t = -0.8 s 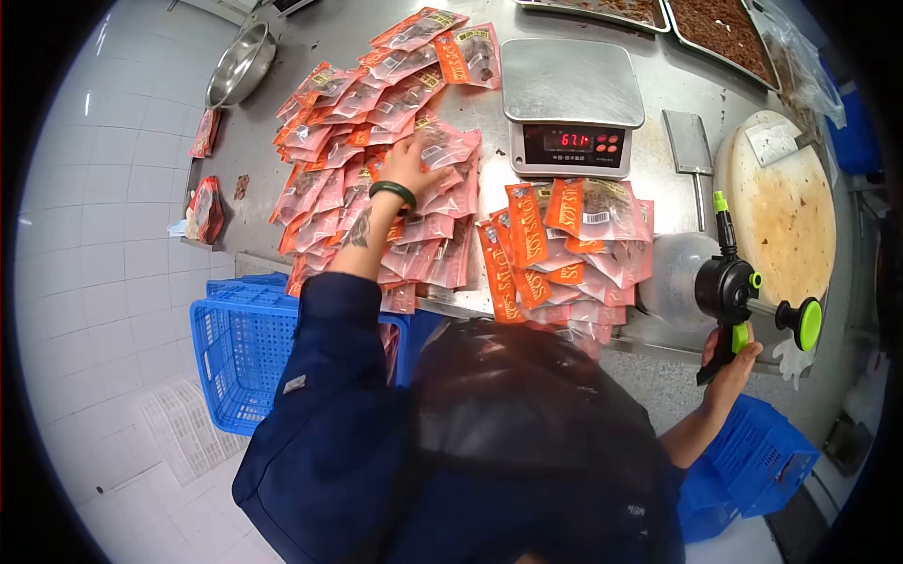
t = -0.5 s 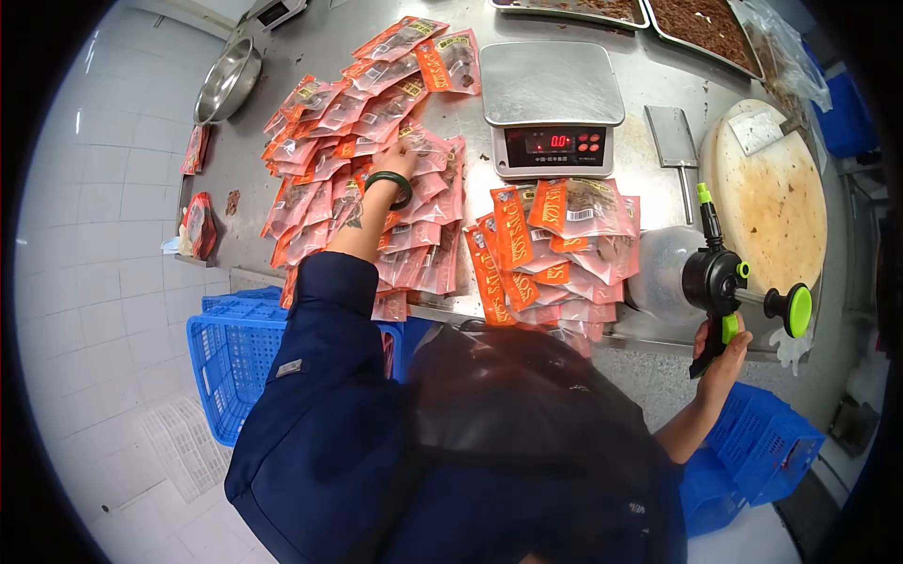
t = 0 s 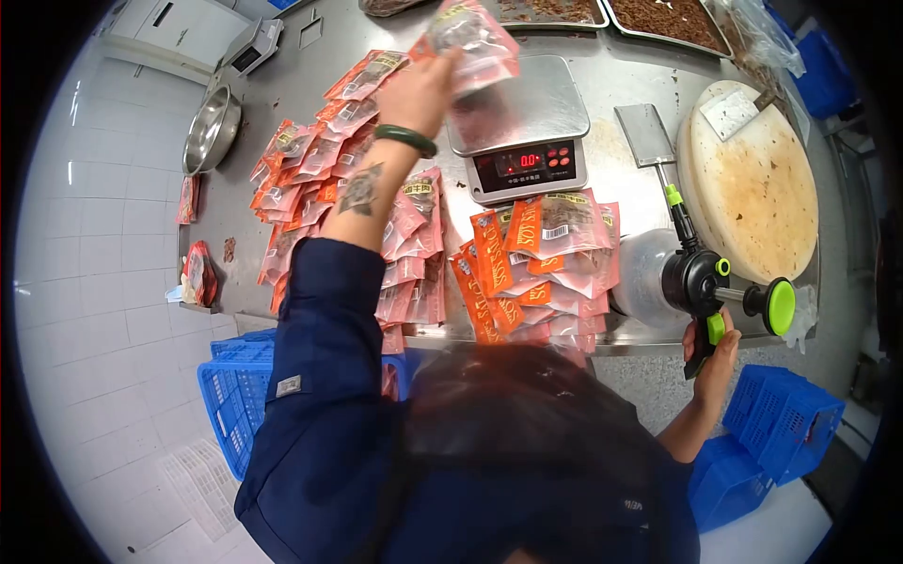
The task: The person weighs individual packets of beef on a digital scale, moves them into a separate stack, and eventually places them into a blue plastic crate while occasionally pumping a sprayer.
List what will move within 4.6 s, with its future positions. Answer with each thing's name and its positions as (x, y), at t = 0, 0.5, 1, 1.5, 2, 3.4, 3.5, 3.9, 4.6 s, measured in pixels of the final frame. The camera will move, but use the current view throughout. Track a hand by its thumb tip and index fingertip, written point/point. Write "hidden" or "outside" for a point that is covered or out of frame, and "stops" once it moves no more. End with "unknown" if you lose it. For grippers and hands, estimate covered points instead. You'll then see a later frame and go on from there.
green and black pump sprayer: (683, 281) (664, 243) (658, 239) (680, 272) (679, 272) (644, 235) (653, 238) (686, 282) (686, 281)
pair of orange-pink beef packets: (468, 47) (527, 78) (523, 81) (538, 91) (538, 91) (538, 91) (538, 91) (538, 91) (555, 243)
pair of orange-pink beef packets: hidden (378, 207) (378, 207) (376, 224) (353, 196) (490, 85) (494, 84) (508, 101) (536, 223)
left hand: (447, 70)/(455, 56) (537, 94)/(535, 77) (537, 100)/(537, 82) (380, 247)/(371, 210) (326, 173)/(322, 176) (515, 115)/(502, 81) (523, 119)/(499, 78) (488, 117)/(461, 84) (532, 284)/(545, 259)
right hand: (740, 328)/(704, 306) (707, 260)/(691, 287) (704, 252)/(689, 280) (739, 310)/(701, 298) (736, 320)/(698, 308) (686, 253)/(674, 278) (704, 263)/(681, 274) (748, 338)/(701, 311) (744, 334)/(713, 304)

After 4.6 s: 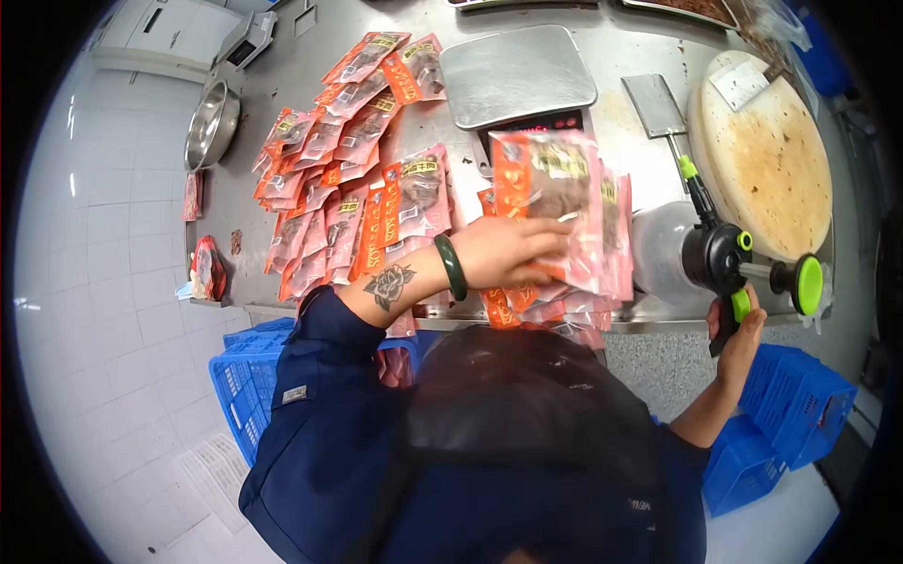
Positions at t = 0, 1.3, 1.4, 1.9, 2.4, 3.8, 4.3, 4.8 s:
green and black pump sprayer: (704, 255) (695, 231) (692, 219) (678, 209) (700, 250) (671, 202) (667, 197) (711, 249)
pair of orange-pink beef packets: (567, 216) (602, 207) stops
pair of orange-pink beef packets: (415, 70) (544, 57) (545, 58) (544, 63) (556, 70) stops
pair of orange-pink beef packets: (413, 195) (413, 195) (413, 195) (413, 195) (409, 195) (508, 58) (510, 57) (526, 70)
left hand: (544, 259)/(557, 232) (577, 52)/(569, 48) (578, 58)/(570, 53) (580, 67)/(573, 59) (413, 230)/(413, 180) (518, 70)/(515, 47) (537, 75)/(520, 49) (482, 69)/(448, 56)
right hand: (766, 312)/(732, 279) (747, 265)/(721, 274) (739, 242)/(718, 264) (725, 222)/(708, 255) (770, 307)/(725, 277) (717, 218)/(708, 254) (712, 213)/(703, 245) (779, 306)/(728, 282)

